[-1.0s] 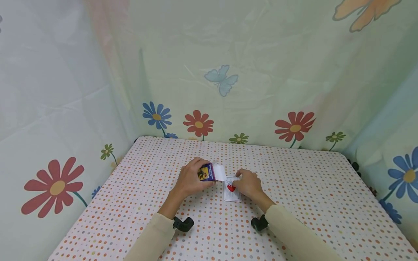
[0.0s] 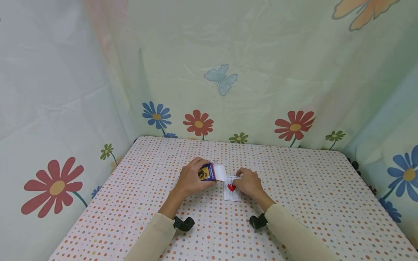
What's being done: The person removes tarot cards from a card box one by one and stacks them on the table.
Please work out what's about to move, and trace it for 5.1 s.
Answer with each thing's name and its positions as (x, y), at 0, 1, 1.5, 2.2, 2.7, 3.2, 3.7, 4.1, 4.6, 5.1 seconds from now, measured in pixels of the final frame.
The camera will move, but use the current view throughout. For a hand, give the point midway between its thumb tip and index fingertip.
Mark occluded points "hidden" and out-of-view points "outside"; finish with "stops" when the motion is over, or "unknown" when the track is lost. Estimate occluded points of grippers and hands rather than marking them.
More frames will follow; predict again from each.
right hand: (245, 179) (241, 167) (228, 171) (227, 175) (226, 175) (227, 175) (229, 173) (231, 173) (236, 173) (239, 173)

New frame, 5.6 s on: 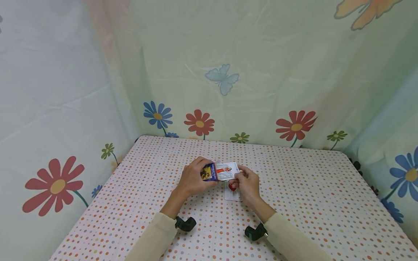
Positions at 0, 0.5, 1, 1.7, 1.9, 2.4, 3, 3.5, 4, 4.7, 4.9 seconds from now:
tarot card with red-robed figure: (226, 171) (226, 171) (227, 171) (231, 171) (232, 172) (233, 180) (233, 186) stops

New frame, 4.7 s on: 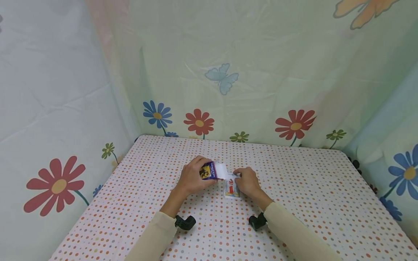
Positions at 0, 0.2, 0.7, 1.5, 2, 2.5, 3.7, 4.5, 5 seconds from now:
right hand: (244, 176) (244, 177) (244, 177) (245, 174) (243, 177) (241, 185) (241, 183) (236, 166) (227, 169)

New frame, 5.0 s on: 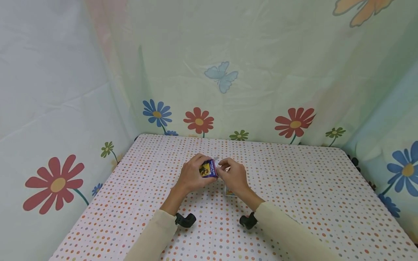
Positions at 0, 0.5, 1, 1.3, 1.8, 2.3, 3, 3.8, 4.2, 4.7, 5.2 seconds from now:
tarot card with yellow and blue figure: hidden hidden (218, 167) (219, 166) (219, 167) (220, 168) (223, 168) stops
right hand: (227, 167) (227, 171) (227, 172) (227, 171) (229, 170) (232, 171) (238, 168) (243, 164) (245, 163) stops

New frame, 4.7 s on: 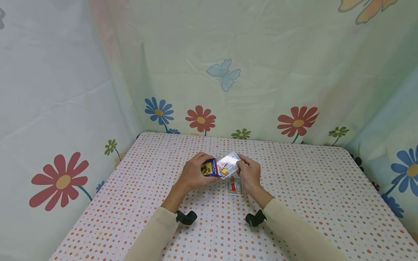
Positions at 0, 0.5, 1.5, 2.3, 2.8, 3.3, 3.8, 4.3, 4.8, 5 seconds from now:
tarot card with yellow and blue figure: (228, 165) (227, 165) (227, 163) (229, 164) (234, 166) (235, 171) (235, 173) (235, 179) stops
right hand: (247, 159) (245, 159) (240, 161) (245, 160) (250, 162) (251, 165) (250, 166) (248, 169) (246, 172) (246, 172)

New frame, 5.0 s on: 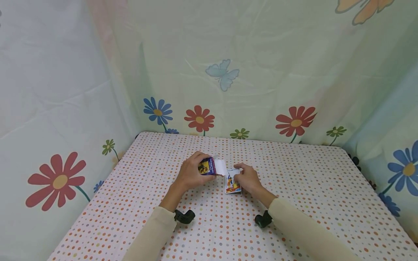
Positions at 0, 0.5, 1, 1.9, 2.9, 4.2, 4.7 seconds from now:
right hand: (245, 172) (243, 175) (243, 175) (243, 173) (240, 165) (227, 169) (226, 171)

